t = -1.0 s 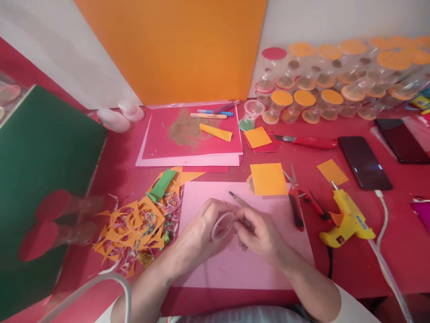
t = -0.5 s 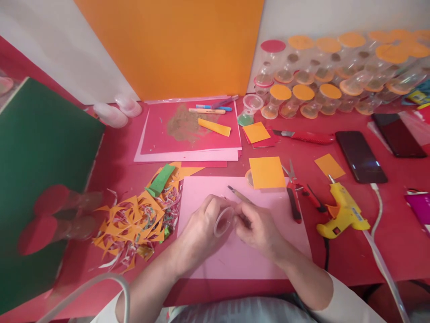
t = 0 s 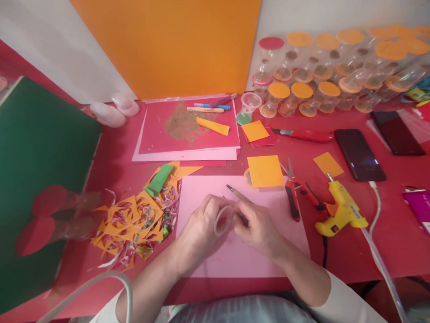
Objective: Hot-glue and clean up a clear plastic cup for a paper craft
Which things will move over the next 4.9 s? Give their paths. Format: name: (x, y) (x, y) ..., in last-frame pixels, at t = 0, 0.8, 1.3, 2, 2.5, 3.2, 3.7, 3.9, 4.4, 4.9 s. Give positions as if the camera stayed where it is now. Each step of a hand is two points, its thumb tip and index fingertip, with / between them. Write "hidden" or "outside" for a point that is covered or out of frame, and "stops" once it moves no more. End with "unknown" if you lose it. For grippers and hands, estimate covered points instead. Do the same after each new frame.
clear plastic cup: (224, 220) (223, 219) (220, 215) (221, 219) (222, 217) (220, 214) (218, 212) (220, 214) (226, 224) (229, 226)
left hand: (225, 216)/(230, 210) (223, 216)/(226, 212) (221, 216)/(222, 208) (223, 220)/(222, 212) (226, 218)/(219, 212) (225, 216)/(218, 208) (228, 214)/(216, 205) (230, 217)/(218, 206) (230, 219)/(233, 221) (231, 225)/(237, 216)
right hand: (237, 216)/(231, 220) (236, 214)/(230, 220) (235, 214)/(226, 218) (237, 216)/(234, 223) (237, 215)/(234, 221) (235, 214)/(229, 220) (236, 212)/(229, 217) (233, 212)/(230, 217) (235, 213)/(241, 217) (239, 221)/(246, 221)

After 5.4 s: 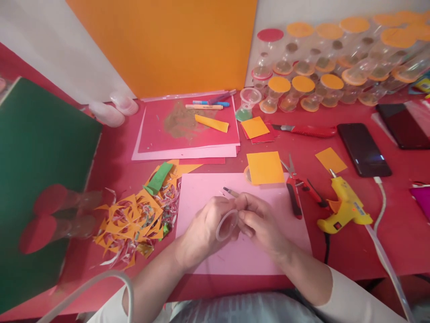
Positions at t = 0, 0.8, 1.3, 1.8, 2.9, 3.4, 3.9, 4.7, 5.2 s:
clear plastic cup: (228, 224) (222, 217) (225, 217) (230, 220) (230, 221) (233, 220) (230, 217) (232, 224) hidden
left hand: (229, 223)/(237, 211) (232, 220)/(225, 208) (227, 214)/(225, 208) (230, 214)/(233, 206) (229, 213)/(234, 204) (233, 216)/(237, 201) (234, 215)/(233, 203) (231, 223)/(232, 212) unknown
right hand: (236, 215)/(243, 218) (232, 215)/(235, 213) (236, 210)/(231, 213) (238, 209)/(240, 215) (241, 207)/(242, 216) (241, 206)/(246, 213) (242, 204)/(247, 211) (250, 205)/(253, 235) (124, 204)/(128, 215)

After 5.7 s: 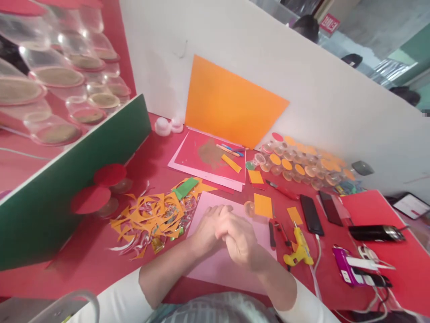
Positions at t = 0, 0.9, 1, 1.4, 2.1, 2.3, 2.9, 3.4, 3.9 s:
clear plastic cup: hidden (239, 243) (239, 243) (238, 242) (237, 238) (236, 230) (214, 206) (204, 198) (206, 199)
orange paper square: (255, 177) (255, 177) (255, 177) (254, 177) (259, 174) (272, 170) (243, 194) (219, 239) (233, 238)
orange paper square: hidden hidden hidden hidden hidden hidden (228, 197) (213, 190) (213, 190)
left hand: (228, 225)/(233, 217) (238, 249)/(246, 234) (236, 248)/(246, 234) (235, 247)/(248, 230) (236, 241)/(246, 232) (238, 239)/(244, 219) (227, 215)/(220, 199) (215, 201)/(207, 191) (214, 202)/(207, 192)
right hand: (226, 228)/(220, 244) (260, 183)/(257, 176) (259, 183)/(255, 175) (262, 180)/(256, 179) (270, 176)/(264, 176) (282, 172)/(277, 175) (248, 195)/(251, 209) (239, 238)/(223, 226) (252, 244)/(239, 231)

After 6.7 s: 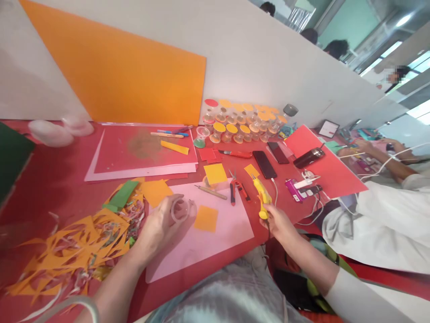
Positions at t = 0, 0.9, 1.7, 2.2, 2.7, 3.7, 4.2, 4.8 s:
clear plastic cup: (180, 210) (172, 202) (167, 201) (166, 202) (167, 203) stops
yellow hot glue gun: (262, 197) (247, 219) (216, 202) (211, 205) (208, 208) (206, 209) (209, 208) (211, 207)
left hand: (188, 211)/(184, 201) (185, 206)/(181, 198) (177, 200)/(171, 195) (175, 198)/(168, 194) (170, 202)/(168, 194) stops
right hand: (261, 200)/(260, 202) (234, 233)/(235, 231) (214, 219)/(206, 216) (211, 218)/(205, 209) (210, 219)/(206, 218) (211, 222)/(205, 222) unknown

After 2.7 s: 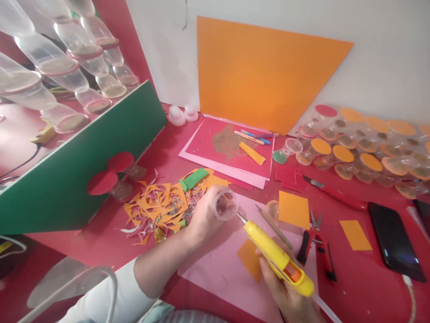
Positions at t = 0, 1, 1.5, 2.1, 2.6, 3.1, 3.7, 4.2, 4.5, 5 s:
clear plastic cup: (225, 205) (225, 206) (225, 206) (226, 207) (227, 208) (228, 210) (227, 208) (230, 213) (229, 211) (229, 205)
yellow hot glue gun: (277, 257) (275, 257) (276, 254) (277, 252) (276, 252) (278, 250) (277, 250) (282, 249) (280, 247) (278, 251)
left hand: (229, 206)/(230, 198) (228, 207)/(230, 199) (228, 206)/(229, 198) (229, 207)/(231, 200) (230, 207)/(231, 201) (231, 209)/(233, 204) (231, 207)/(230, 197) (237, 213)/(228, 203) (237, 211)/(228, 203) (237, 205)/(231, 198)

